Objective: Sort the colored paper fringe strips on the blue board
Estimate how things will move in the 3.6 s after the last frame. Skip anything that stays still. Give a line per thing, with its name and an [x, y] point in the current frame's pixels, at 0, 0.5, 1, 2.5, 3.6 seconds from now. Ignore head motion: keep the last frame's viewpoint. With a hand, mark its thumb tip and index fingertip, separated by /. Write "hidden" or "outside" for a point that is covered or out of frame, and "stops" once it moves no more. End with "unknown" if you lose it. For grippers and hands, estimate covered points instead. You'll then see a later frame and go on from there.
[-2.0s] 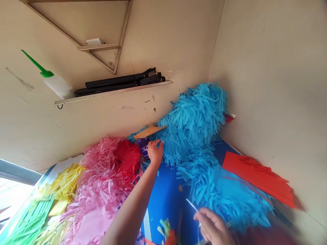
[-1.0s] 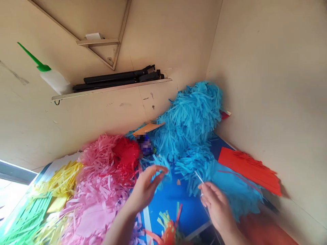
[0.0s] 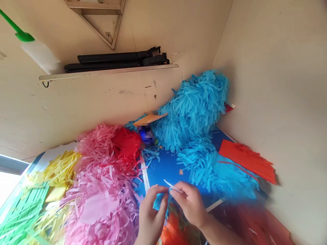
light blue paper tassel: [161, 204] [167, 213] [169, 214] [174, 220] [174, 226]
white string with stiff tip: [172, 186] [175, 185] [176, 184] [178, 187] [174, 197]
left hand: [167, 195]/[168, 191] [171, 191]/[169, 192] [173, 197]/[171, 199] [177, 201]/[174, 199] [175, 203]/[174, 205]
right hand: [171, 189]/[171, 196] [173, 190]/[173, 196] [176, 188]/[173, 190] [176, 193]/[174, 195] [174, 205]/[176, 210]

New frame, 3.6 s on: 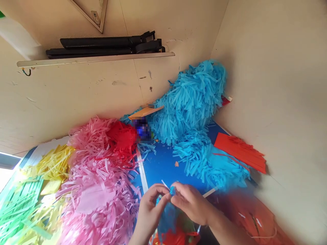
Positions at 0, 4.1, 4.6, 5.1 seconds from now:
light blue paper tassel: [168, 214] [181, 218] stops
red fringed paper sheet: hidden [161, 177] [172, 168] [167, 169]
white string with stiff tip: [168, 188] [224, 162] stops
right hand: [169, 196]/[170, 200] [174, 182]/[165, 178] [167, 189]/[163, 185] [172, 180]/[174, 176]

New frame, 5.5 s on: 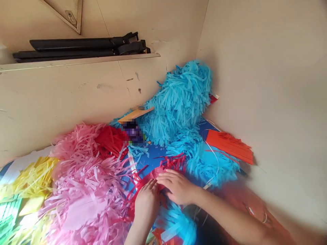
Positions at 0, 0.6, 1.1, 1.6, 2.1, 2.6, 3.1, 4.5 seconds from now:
left hand: [155, 192]/[160, 183] [148, 184]/[148, 191] [147, 185]/[147, 191] [147, 184]/[147, 190] [150, 184]/[151, 182] [154, 191]/[155, 189] [149, 187]/[152, 187] [147, 185]/[149, 182]
right hand: [167, 191]/[161, 185] [159, 176]/[163, 178] [157, 175]/[164, 176] [158, 175]/[164, 175] [160, 172]/[164, 172] [164, 181]/[166, 184] [163, 182]/[160, 180] [161, 172]/[164, 172]

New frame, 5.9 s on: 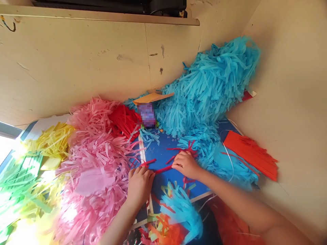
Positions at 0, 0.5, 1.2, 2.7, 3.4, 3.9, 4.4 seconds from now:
red fringed paper sheet: [163, 169] [163, 170] [165, 168] [164, 171] [164, 168] [170, 202] hidden
left hand: [153, 172]/[153, 175] [153, 172]/[153, 172] [161, 168]/[162, 172] [155, 172]/[155, 176] [160, 172]/[162, 175] [136, 187]/[145, 184] unknown
right hand: [172, 165]/[174, 168] [172, 164]/[174, 166] [167, 165]/[168, 166] [173, 165]/[176, 167] [166, 169]/[168, 171] [155, 121]/[153, 117] [150, 106]/[150, 112]

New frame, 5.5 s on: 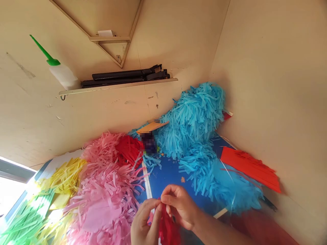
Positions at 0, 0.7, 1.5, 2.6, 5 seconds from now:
red fringed paper sheet: [167, 226] [160, 220] [166, 217] [169, 219] [169, 211]
white string with stiff tip: [230, 177] [230, 177] [230, 177] [230, 177] [223, 152]
left hand: [160, 208]/[161, 204] [149, 199]/[152, 205] [164, 197]/[166, 200] [166, 203]/[169, 209] [166, 193]/[164, 193]
right hand: [160, 198]/[163, 198] [173, 163]/[169, 164] [167, 195]/[163, 187] [173, 200]/[170, 199] [213, 147]/[210, 148]

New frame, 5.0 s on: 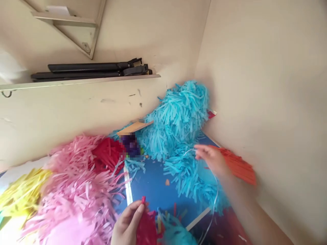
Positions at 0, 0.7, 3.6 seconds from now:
red fringed paper sheet: [147, 226] [144, 243] hidden
white string with stiff tip: [204, 155] [157, 210] hidden
left hand: [143, 205]/[143, 204] [136, 214]/[135, 212] [72, 159]/[66, 158]
right hand: [196, 149]/[193, 149] [151, 208]/[152, 217] unknown

